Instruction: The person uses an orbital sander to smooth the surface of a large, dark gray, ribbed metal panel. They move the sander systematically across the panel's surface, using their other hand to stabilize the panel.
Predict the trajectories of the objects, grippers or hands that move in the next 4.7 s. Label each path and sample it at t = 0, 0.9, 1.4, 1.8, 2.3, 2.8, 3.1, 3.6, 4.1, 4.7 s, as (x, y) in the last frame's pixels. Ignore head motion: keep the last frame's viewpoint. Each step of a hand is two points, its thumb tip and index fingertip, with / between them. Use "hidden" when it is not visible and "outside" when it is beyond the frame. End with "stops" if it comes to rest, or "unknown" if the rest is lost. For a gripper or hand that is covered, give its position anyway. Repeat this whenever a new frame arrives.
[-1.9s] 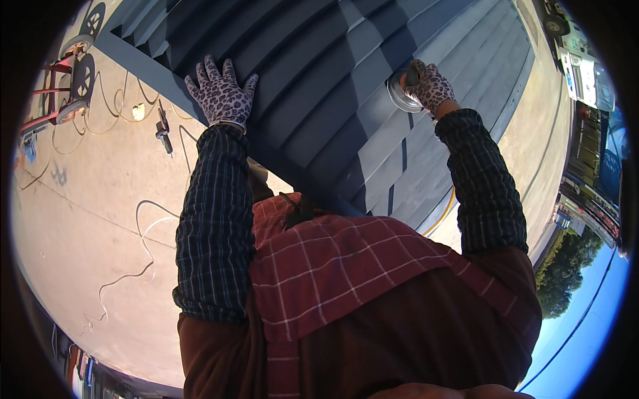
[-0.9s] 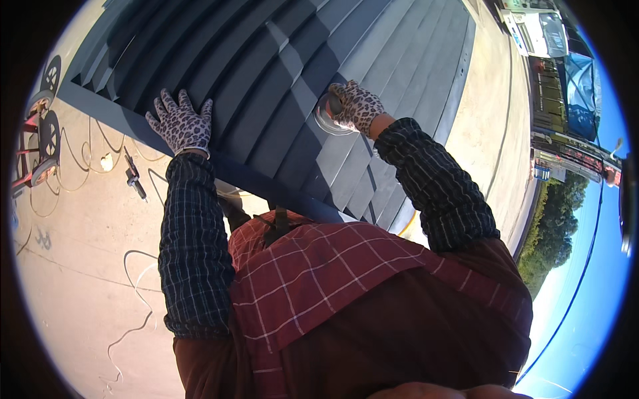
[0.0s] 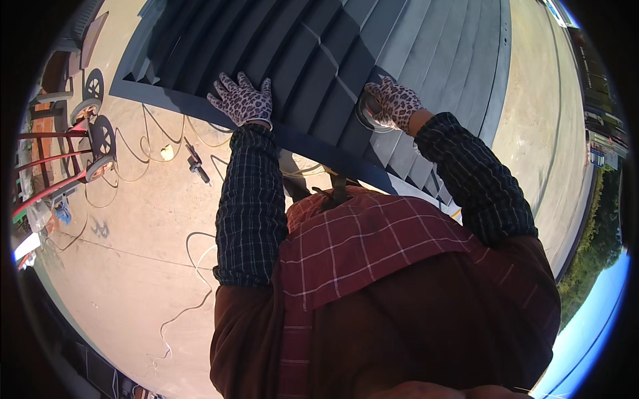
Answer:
pneumatic orbital sander: (375, 108) (362, 136) (372, 115) (389, 82) (387, 79) (372, 115) (384, 88) (402, 47) (409, 31) (390, 73)
right hand: (378, 118)/(368, 90) (369, 150)/(355, 117) (378, 125)/(366, 95) (391, 86)/(382, 59) (388, 83)/(382, 60) (377, 129)/(365, 99) (388, 97)/(381, 70) (402, 48)/(399, 27) (406, 26)/(406, 10) (385, 73)/(385, 53)

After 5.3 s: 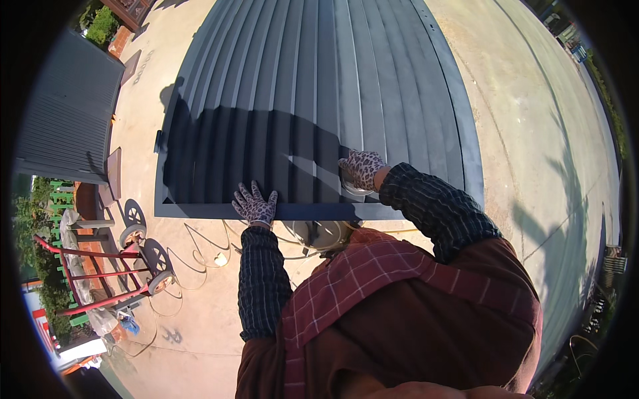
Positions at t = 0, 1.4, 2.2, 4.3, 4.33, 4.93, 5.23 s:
pneumatic orbital sander: (352, 177) (455, 169) (367, 166) (431, 190) (432, 190) (466, 201) (468, 204)
left hand: (275, 193)/(251, 181) (348, 212)/(338, 184) (278, 201)/(252, 184) (262, 209)/(242, 193) (260, 209)/(243, 193) (260, 221)/(253, 208) (260, 235)/(259, 225)
right hand: (353, 180)/(343, 161) (452, 171)/(474, 162) (370, 175)/(368, 146) (442, 186)/(434, 182) (444, 188)/(437, 185) (469, 201)/(466, 204) (473, 205)/(469, 209)

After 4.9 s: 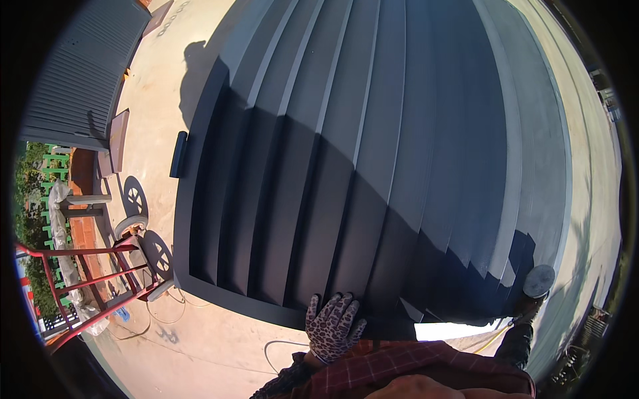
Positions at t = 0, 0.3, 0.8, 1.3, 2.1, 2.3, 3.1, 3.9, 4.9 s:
pneumatic orbital sander: (536, 287) (538, 291) (534, 292) (520, 285) (516, 280) (516, 274) (558, 227) (477, 268) (478, 274)
left hand: (362, 321)/(355, 303) (360, 339)/(360, 327) (355, 332)/(355, 318) (408, 251)/(404, 211) (409, 200)/(398, 162) (389, 273)/(375, 242) (355, 299)/(313, 259) unknown
right hand: (542, 291)/(533, 287) (544, 297)/(535, 293) (539, 302)/(529, 297) (529, 296)/(519, 285) (524, 288)/(519, 279) (525, 279)/(521, 271) (562, 242)/(558, 228) (465, 282)/(485, 245) (476, 281)/(470, 250)

